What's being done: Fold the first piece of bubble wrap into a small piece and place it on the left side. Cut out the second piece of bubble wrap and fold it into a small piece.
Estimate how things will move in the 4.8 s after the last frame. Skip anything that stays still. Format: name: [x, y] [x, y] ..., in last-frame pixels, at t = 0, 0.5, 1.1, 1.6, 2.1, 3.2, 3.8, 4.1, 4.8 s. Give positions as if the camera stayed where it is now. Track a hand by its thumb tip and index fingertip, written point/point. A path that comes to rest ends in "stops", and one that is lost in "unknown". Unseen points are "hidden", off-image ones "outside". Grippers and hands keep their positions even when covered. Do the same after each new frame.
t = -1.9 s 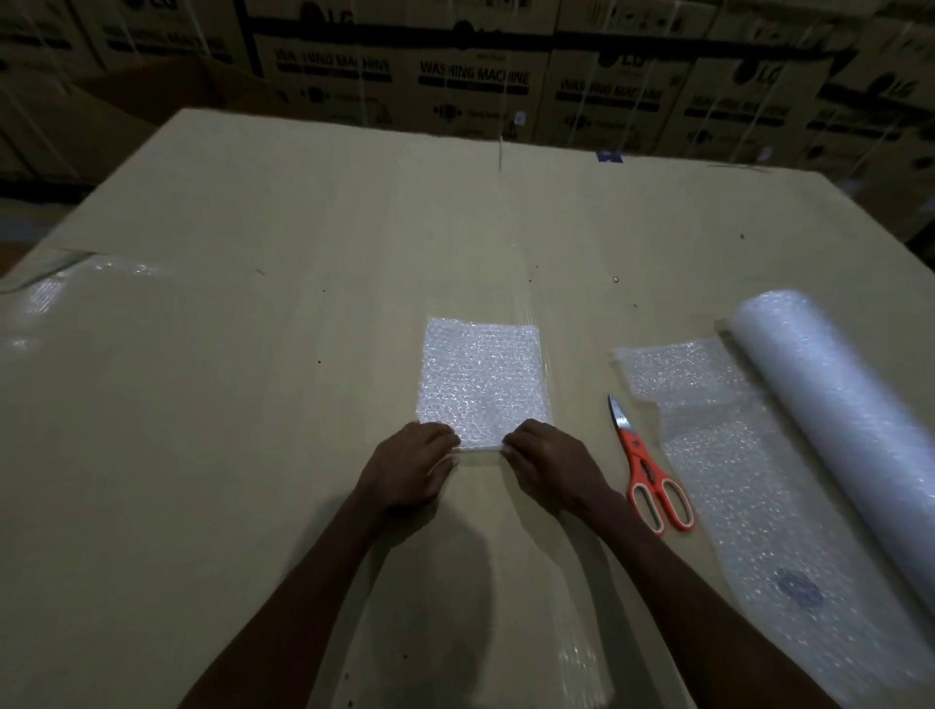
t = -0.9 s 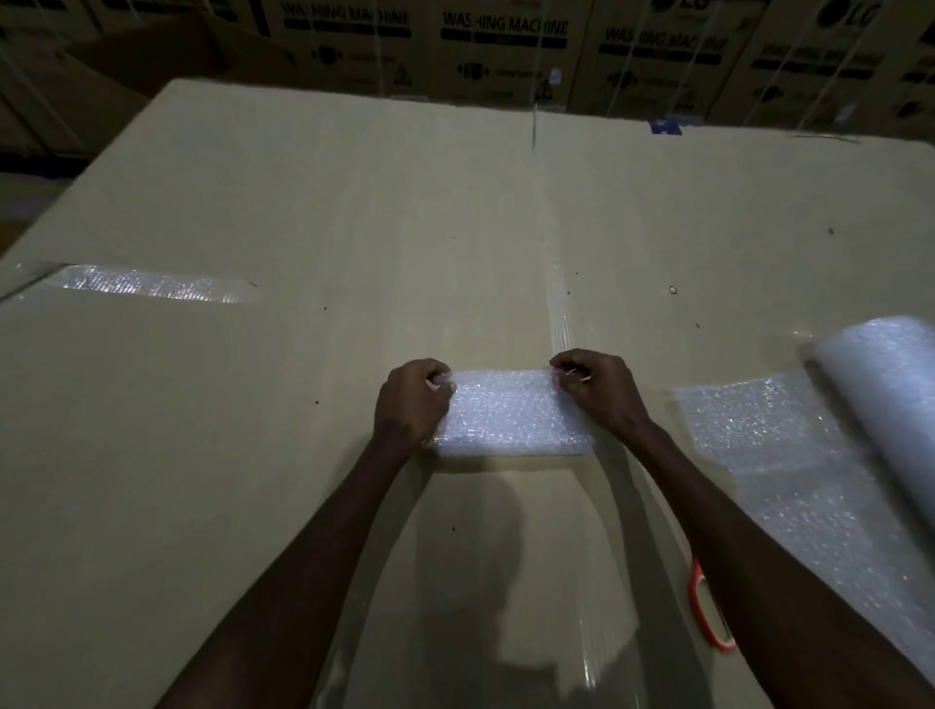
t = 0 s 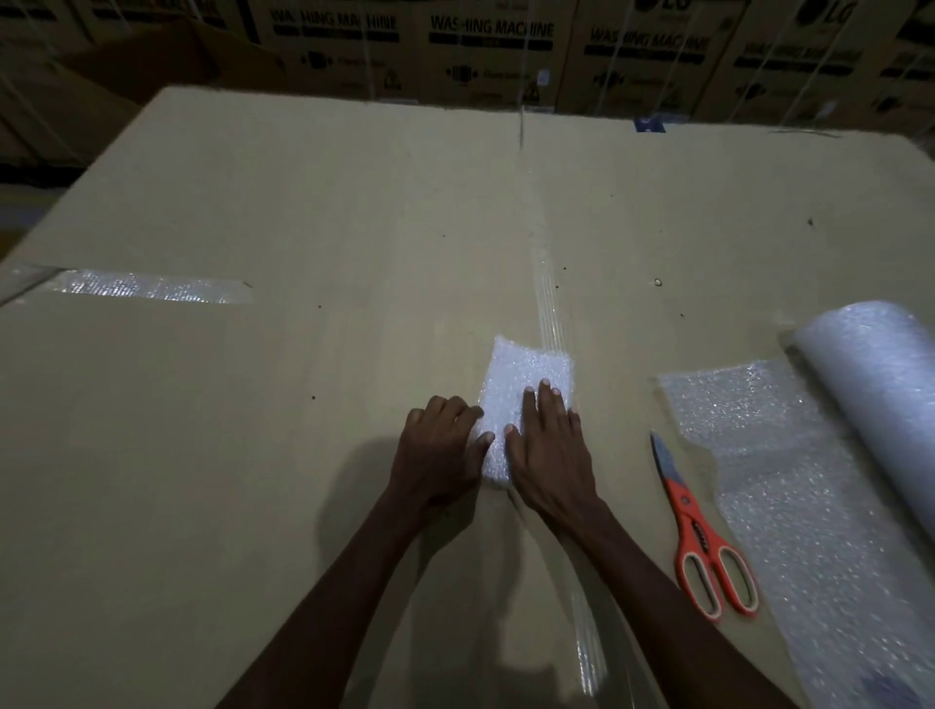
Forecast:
small folded bubble wrap piece: [523, 409] [527, 410] [531, 389] [540, 422] [477, 496] [275, 440] [275, 439] [242, 444] [253, 450]
left hand: [486, 431]/[475, 417] [489, 419]/[486, 393] [497, 394]/[457, 325] [498, 426]/[491, 416] [434, 514]/[413, 499] [209, 463]/[220, 440] [226, 454]/[242, 406] [272, 461]/[280, 406] [830, 579]/[759, 510]
right hand: [515, 426]/[533, 388] [551, 398]/[572, 400] [547, 400]/[547, 382] [557, 440]/[560, 435] [516, 526]/[525, 518] [286, 445]/[316, 441] [256, 469]/[296, 410] [322, 501]/[368, 428] [881, 585]/[871, 542]

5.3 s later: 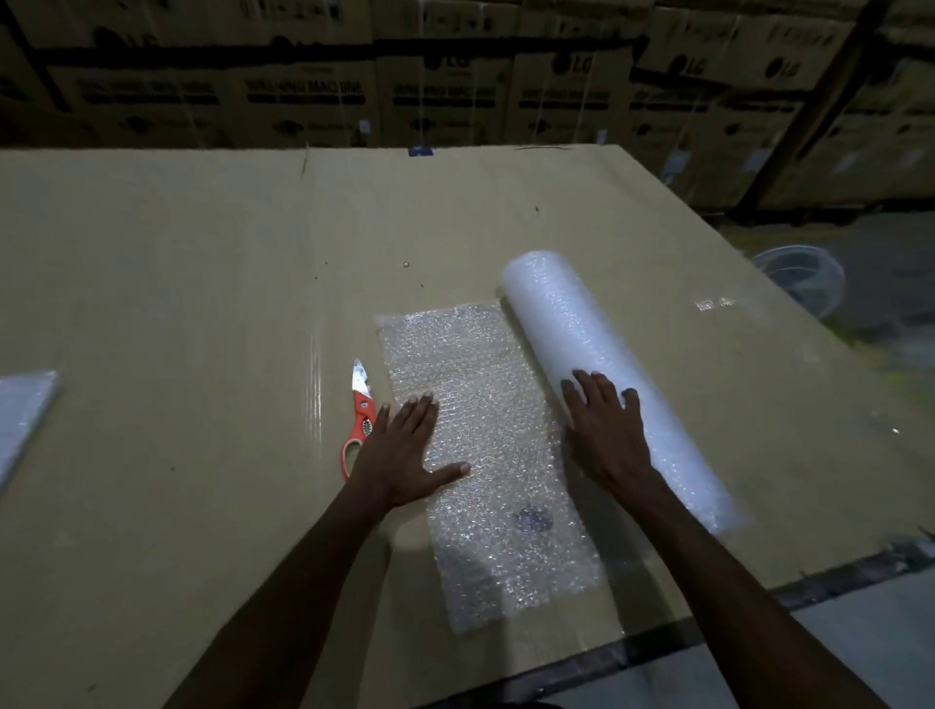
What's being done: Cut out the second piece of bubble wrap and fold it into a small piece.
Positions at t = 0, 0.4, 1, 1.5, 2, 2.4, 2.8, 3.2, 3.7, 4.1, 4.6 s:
orange-handled scissors: [362, 420] [362, 420] [362, 420] [362, 420] [362, 420] [321, 411] [285, 447] [283, 458] [303, 498] [548, 625] outside
bubble wrap roll: [609, 383] [593, 395] [639, 396] [659, 393] stops
left hand: [466, 464]/[433, 398] [454, 454]/[433, 392] [467, 465]/[441, 411] [444, 472]/[420, 418] [333, 467]/[311, 429] [237, 490]/[220, 455] [215, 489]/[216, 472] [205, 511]/[204, 488] [235, 532]/[231, 487] [411, 589]/[389, 533] [449, 563]/[421, 506]
right hand: [590, 460]/[577, 406] [572, 440]/[567, 386] [627, 427]/[645, 364] [632, 437]/[649, 376] [460, 436]/[474, 393] [294, 491]/[311, 477] [269, 537]/[281, 525] [271, 495]/[308, 483] [312, 506]/[295, 517] [540, 606]/[515, 634] outside

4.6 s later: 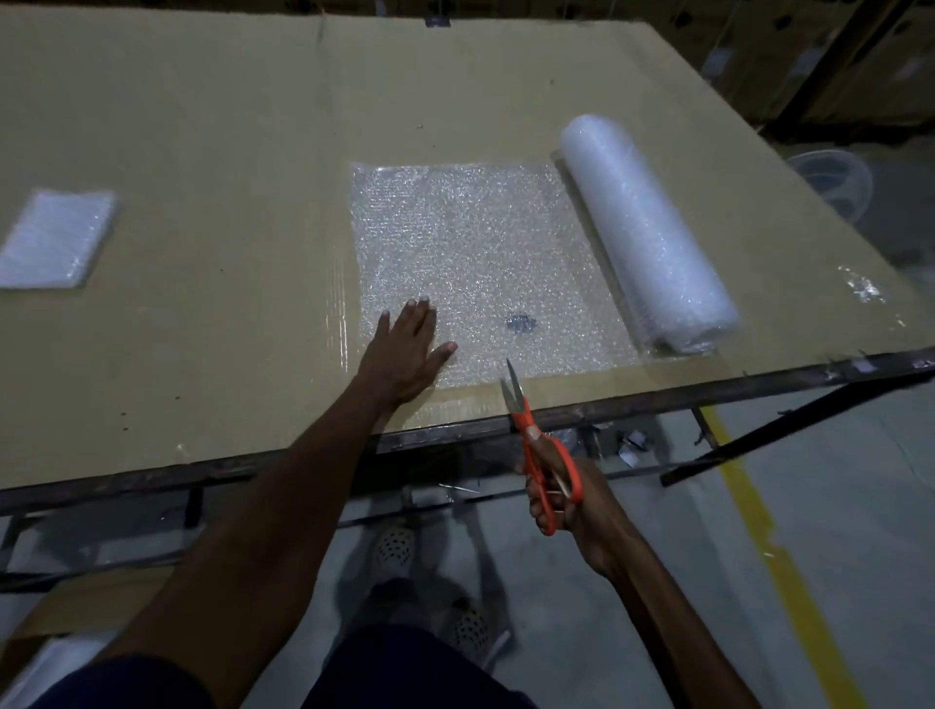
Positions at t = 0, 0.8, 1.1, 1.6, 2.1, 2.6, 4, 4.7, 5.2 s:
orange-handled scissors: [535, 443] [526, 431] [524, 430] [523, 429] [521, 416] [514, 396] [506, 366] [502, 351] [498, 342]
left hand: [447, 343]/[427, 308] [445, 344]/[423, 308] [443, 345]/[424, 308] [443, 345]/[424, 307] [444, 346]/[423, 309] [443, 346]/[423, 308] [443, 345]/[422, 308] [441, 294]/[420, 264] [437, 294]/[416, 260]
right hand: [525, 435]/[512, 473] [515, 423]/[511, 461] [512, 426]/[513, 460] [506, 434]/[510, 460] [500, 416]/[506, 444] [492, 389]/[497, 421] [478, 359]/[489, 383] [477, 347]/[489, 376] [473, 337]/[485, 361]

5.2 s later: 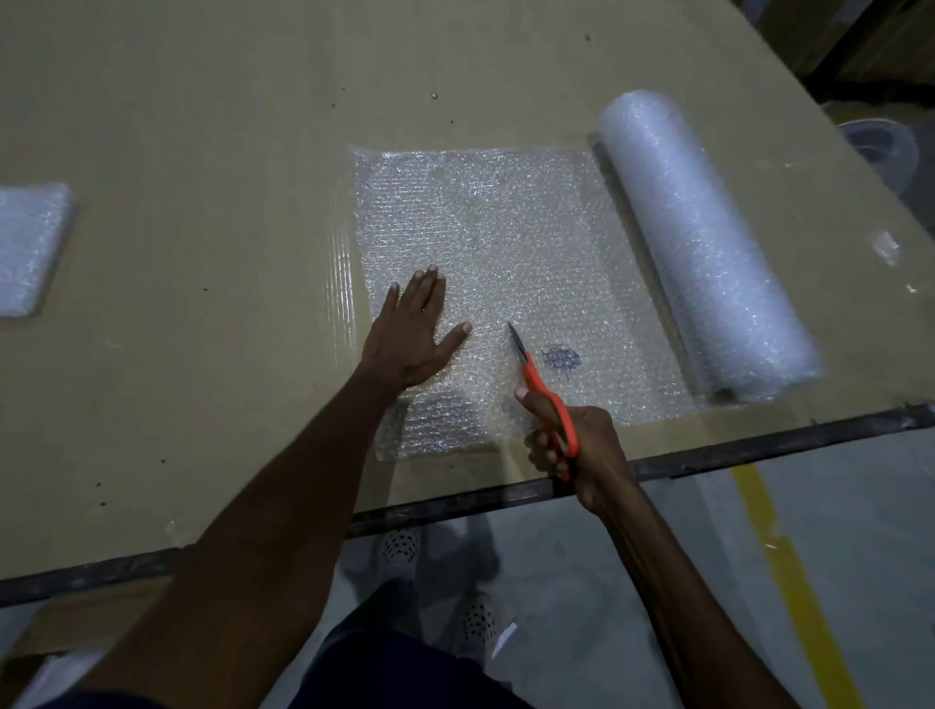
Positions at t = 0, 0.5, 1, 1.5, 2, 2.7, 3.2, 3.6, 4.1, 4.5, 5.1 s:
orange-handled scissors: [539, 389] [534, 372] [529, 362] [522, 352] [522, 340] [512, 315] [508, 307] [508, 301] [503, 284] [499, 278] [496, 265]
left hand: [465, 325]/[438, 278] [465, 325]/[437, 277] [464, 327]/[437, 278] [456, 285]/[426, 235] [453, 289]/[424, 238] [453, 290]/[424, 238] [453, 290]/[424, 238] [455, 288]/[424, 233] [452, 260]/[426, 212] stops
right hand: [516, 395]/[527, 419] [510, 378]/[529, 409] [505, 364]/[517, 393] [500, 357]/[517, 387] [499, 344]/[507, 374] [492, 322]/[512, 354] [488, 314]/[508, 346] [491, 310]/[508, 340] [484, 288]/[503, 321] [479, 281]/[494, 314] [476, 267]/[492, 302]

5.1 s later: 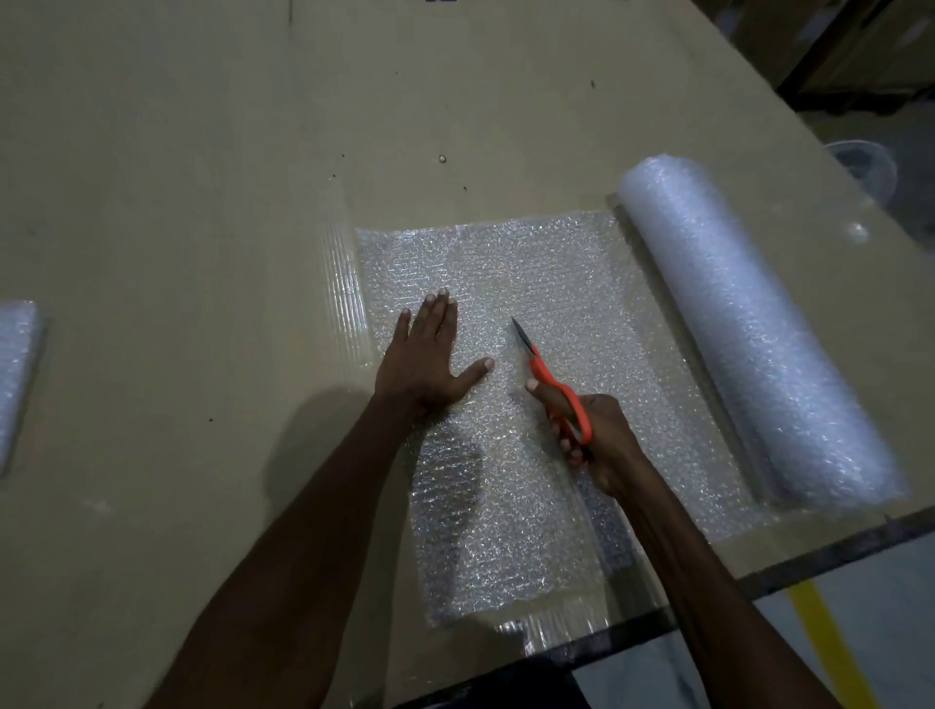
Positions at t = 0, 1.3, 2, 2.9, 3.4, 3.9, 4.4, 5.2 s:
orange-handled scissors: [548, 379] [535, 352] [528, 342] [520, 316] [516, 309] [510, 292] [508, 288] [505, 276]
left hand: [487, 359]/[449, 300] [487, 367]/[446, 305] [470, 316]/[439, 270] stops
right hand: [526, 383]/[545, 419] [512, 357]/[532, 391] [510, 352]/[530, 378] [500, 317]/[512, 350] [495, 313]/[515, 345] [489, 294]/[508, 327] [485, 292]/[505, 319] [483, 273]/[501, 303]

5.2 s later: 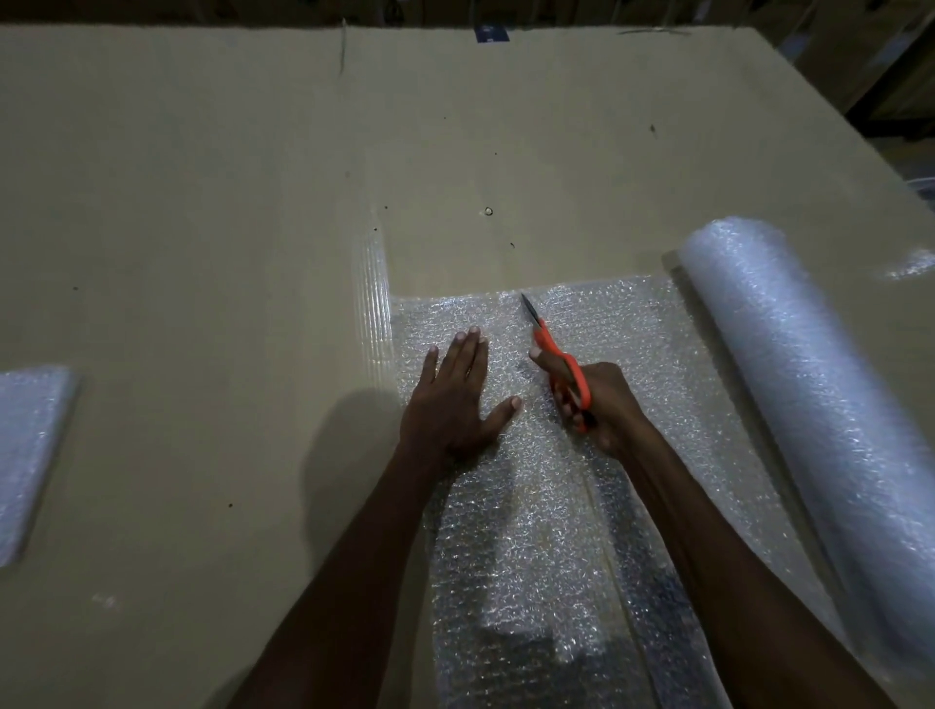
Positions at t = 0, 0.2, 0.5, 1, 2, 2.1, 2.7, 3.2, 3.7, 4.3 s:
orange-handled scissors: [555, 355] [551, 352] [549, 346] [548, 345] [580, 439] [580, 442] [586, 450] stops
long bubble wrap strip: [511, 504] [511, 504] [511, 504] [511, 504] [456, 593] [457, 604] [424, 537] [327, 502] [303, 519] [301, 589]
left hand: [515, 396]/[479, 338] [515, 397]/[478, 338] [514, 396]/[479, 339] [514, 398]/[478, 340] [491, 606]/[462, 543] [490, 629]/[457, 556] [438, 597]/[407, 547] [318, 591]/[305, 533] [302, 624]/[305, 543] outside
right hand: [532, 354]/[550, 389] [529, 354]/[549, 386] [525, 346]/[544, 381] [524, 347]/[539, 379] [587, 481]/[596, 469] [587, 492]/[596, 478] [444, 606]/[472, 541] [354, 571]/[385, 479] [338, 621]/[356, 557] [379, 703]/[385, 677]

